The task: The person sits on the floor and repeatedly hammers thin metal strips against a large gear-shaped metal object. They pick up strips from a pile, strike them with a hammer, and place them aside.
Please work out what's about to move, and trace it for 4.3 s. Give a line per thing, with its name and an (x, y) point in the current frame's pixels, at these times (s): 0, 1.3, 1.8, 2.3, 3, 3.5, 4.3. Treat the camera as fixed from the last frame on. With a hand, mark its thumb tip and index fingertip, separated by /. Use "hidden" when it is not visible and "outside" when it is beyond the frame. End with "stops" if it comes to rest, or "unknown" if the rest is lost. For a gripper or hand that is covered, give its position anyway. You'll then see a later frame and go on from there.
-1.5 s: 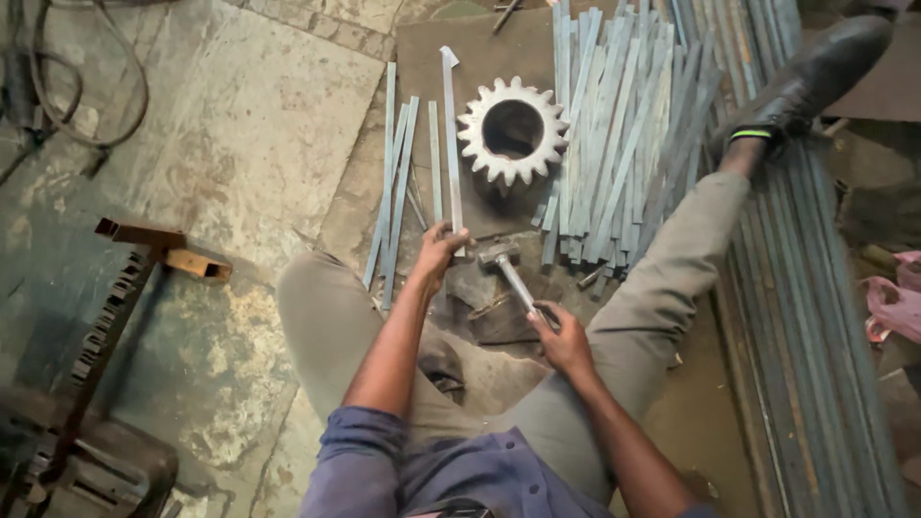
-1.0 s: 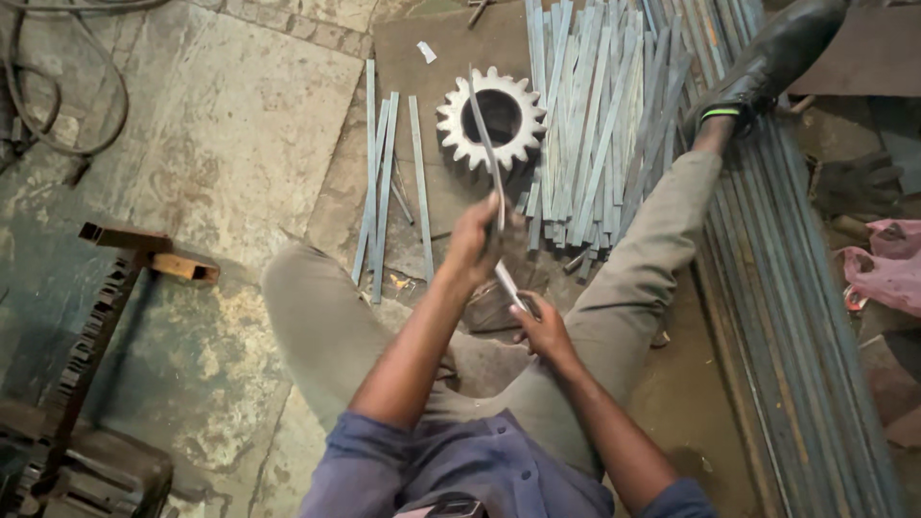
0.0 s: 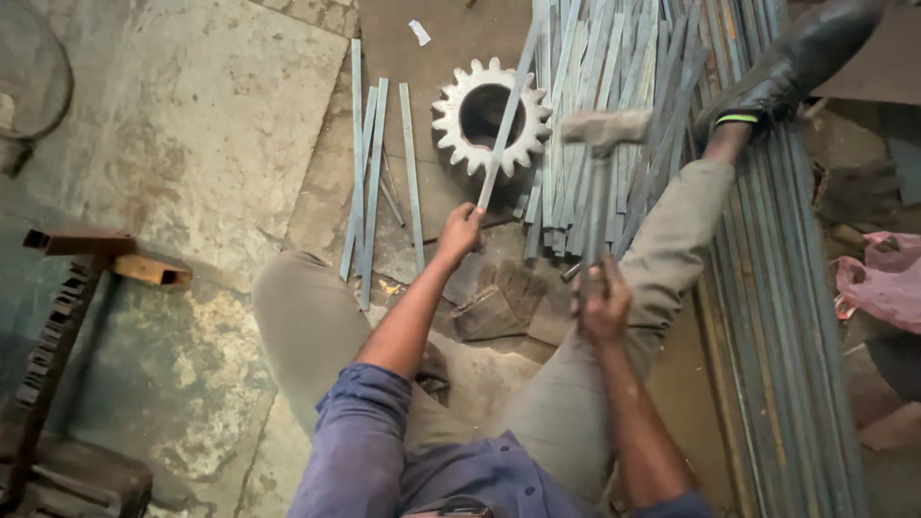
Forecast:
steel-handled hammer: (599, 194) (574, 134) (602, 95) (557, 166) (559, 177) (683, 130) (672, 111)
thin flat metal strip: (505, 127) (501, 178) (497, 192) (494, 195) (492, 185) (496, 183) (502, 180)
left hand: (483, 206)/(481, 221) (470, 269)/(470, 286) (463, 288)/(462, 306) (468, 278)/(465, 289) (473, 228)/(477, 249) (476, 235)/(476, 259) (477, 249)/(473, 260)
right hand: (595, 268)/(587, 256) (584, 196)/(582, 180) (600, 165)/(594, 162) (561, 205)/(565, 204) (564, 223)/(560, 228) (662, 212)/(640, 197) (650, 192)/(633, 177)

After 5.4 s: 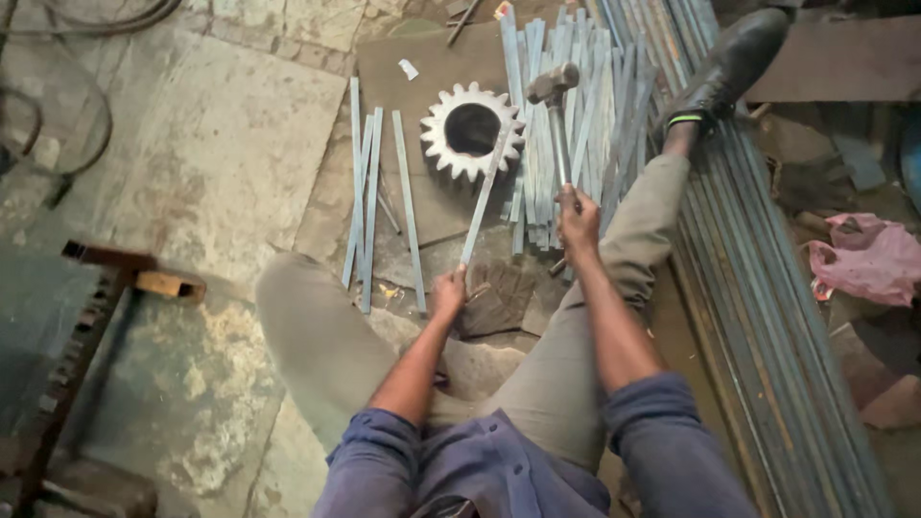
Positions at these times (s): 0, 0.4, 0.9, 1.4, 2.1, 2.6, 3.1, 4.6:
steel-handled hammer: (558, 138) (650, 102) (535, 160) (646, 99) (580, 107) (541, 157) (537, 174) (553, 172)
thin flat metal strip: (485, 194) (483, 190) (487, 189) (490, 187) (490, 190) (486, 199) (486, 201) (487, 163)
left hand: (465, 261)/(462, 282) (470, 231)/(474, 255) (476, 234)/(467, 237) (476, 235)/(480, 262) (468, 251)/(475, 272) (468, 255)/(469, 273) (467, 268)/(468, 289) (482, 242)/(487, 253)
right hand: (567, 191)/(557, 203) (636, 173)/(619, 154) (547, 203)/(545, 210) (618, 172)/(606, 150) (587, 171)/(579, 168) (551, 203)/(554, 209) (546, 206)/(559, 202) (563, 234)/(553, 257)

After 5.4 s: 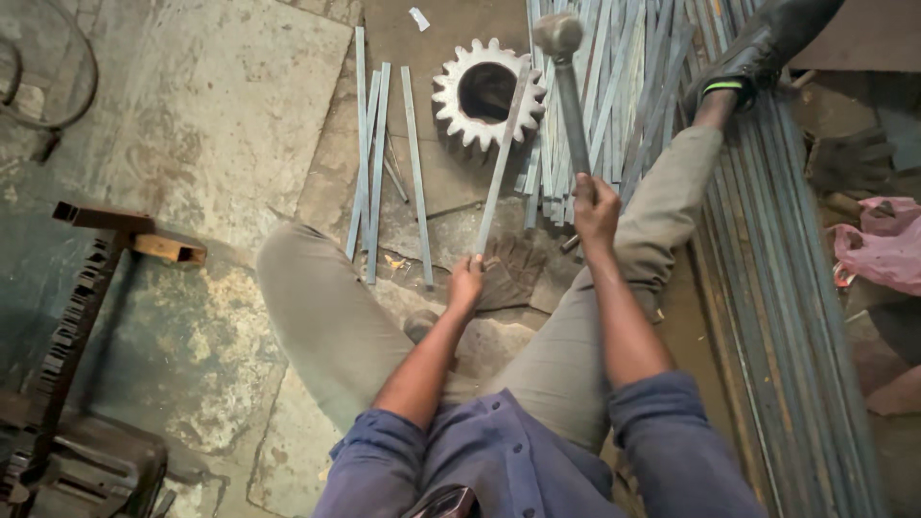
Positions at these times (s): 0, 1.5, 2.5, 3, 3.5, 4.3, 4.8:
steel-handled hammer: (571, 109) (567, 144) (557, 153) stops
thin flat metal strip: (501, 165) (572, 118) (494, 126) (489, 122) (489, 119) (491, 109) (491, 110)
left hand: (478, 257)/(476, 265) (571, 165)/(595, 178) (479, 220)/(484, 225) (478, 184)/(481, 192) (478, 183)/(481, 189) stops
right hand: (581, 176)/(578, 194) (566, 218)/(576, 200) (566, 191)/(564, 215) stops

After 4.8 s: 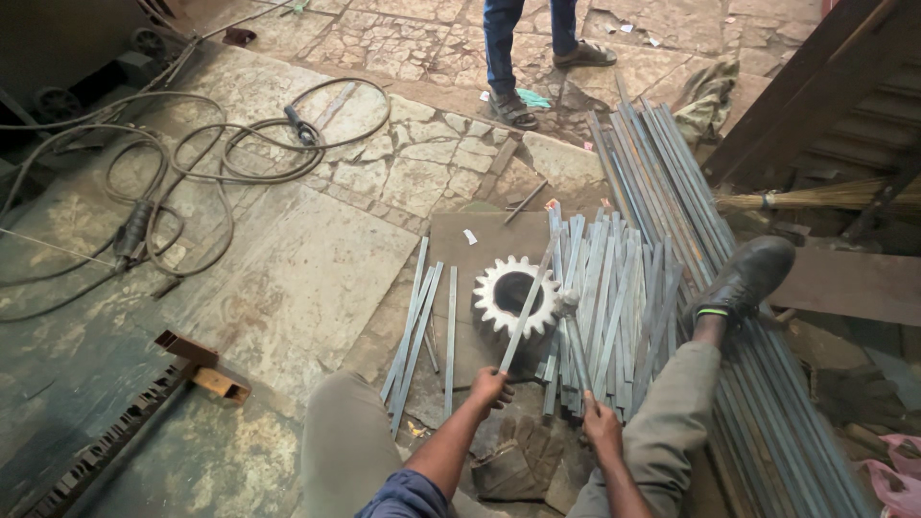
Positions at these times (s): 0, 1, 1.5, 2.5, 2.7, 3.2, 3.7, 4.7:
steel-handled hammer: (576, 348) (577, 347) (578, 347) (578, 351) (577, 350) (580, 354) (635, 326) (578, 320)
thin flat metal strip: (525, 312) (526, 311) (526, 310) (533, 308) (534, 306) (536, 307) (539, 319) (519, 332)
left hand: (508, 366)/(510, 372) (510, 365)/(513, 371) (510, 363)/(511, 370) (505, 384)/(504, 379) (506, 383)/(505, 378) (502, 388)/(503, 379) (504, 395)/(502, 383) (490, 414)/(488, 411)
right hand: (583, 384)/(582, 411) (585, 385)/(583, 414) (586, 384)/(584, 413) (586, 388)/(584, 415) (587, 387)/(584, 415) (589, 386)/(587, 415) (634, 389)/(620, 405) (592, 359)/(596, 370)

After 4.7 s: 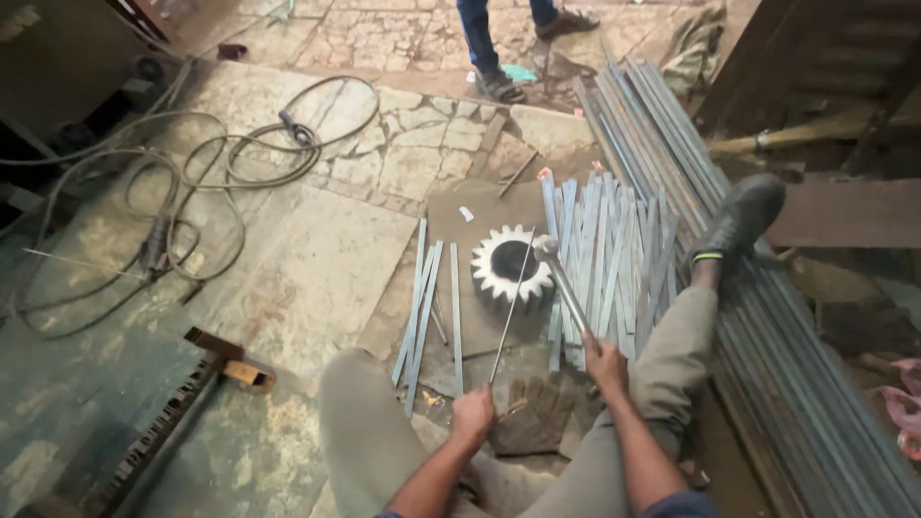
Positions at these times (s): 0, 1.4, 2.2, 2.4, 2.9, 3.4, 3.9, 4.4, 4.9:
steel-handled hammer: (567, 292) (560, 311) (559, 314) (560, 313) (561, 314) (560, 324) (569, 355) (565, 357) (573, 345)
thin flat metal strip: (511, 309) (505, 309) (506, 309) (507, 310) (508, 309) (508, 323) (535, 315) (537, 315) (527, 315)
left hand: (489, 391)/(487, 389) (496, 394)/(482, 379) (491, 391)/(478, 375) (493, 391)/(477, 372) (492, 391)/(480, 375) (492, 387)/(502, 401) (537, 343)/(555, 351) (534, 326)/(556, 338) (525, 353)/(541, 368)
right hand: (583, 329)/(589, 340) (575, 345)/(583, 358) (575, 348)/(584, 364) (575, 347)/(582, 362) (577, 348)/(585, 360) (576, 360)/(585, 371) (583, 387)/(593, 401) (584, 398)/(589, 407) (594, 392)/(588, 421)

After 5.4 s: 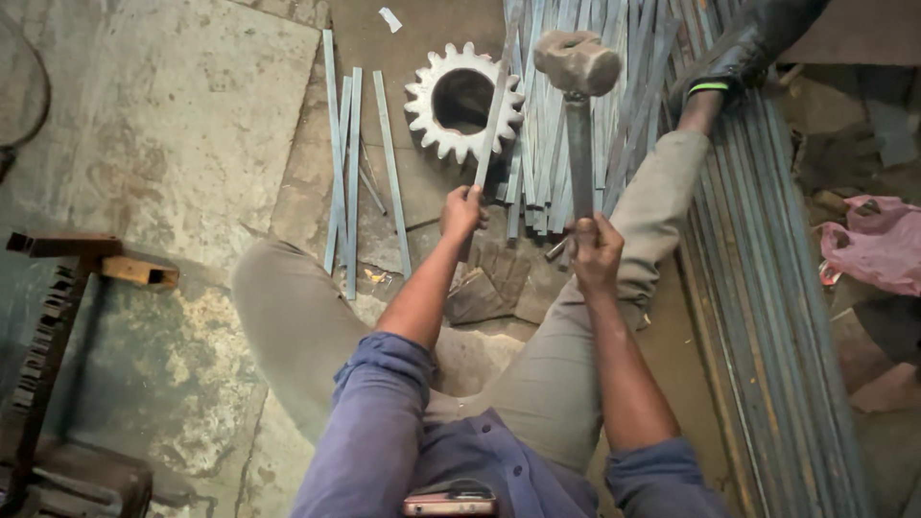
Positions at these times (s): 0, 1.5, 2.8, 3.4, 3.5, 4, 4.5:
steel-handled hammer: (580, 144) (552, 144) (601, 64) (533, 126) (533, 126) (531, 138) (530, 137)
thin flat metal strip: (491, 129) (478, 208) (475, 176) (470, 163) (470, 153) (475, 162) (501, 132)
left hand: (478, 185)/(481, 201) (464, 264)/(457, 271) (459, 242)/(463, 267) (458, 218)/(464, 238) (458, 211)/(463, 225) (477, 212)/(481, 203) (500, 197)/(529, 198)
right hand: (583, 220)/(571, 230) (557, 187)/(565, 203) (602, 164)/(590, 183) (544, 167)/(547, 183) (546, 172)/(549, 188) (542, 179)/(548, 193) (542, 181)/(548, 195)

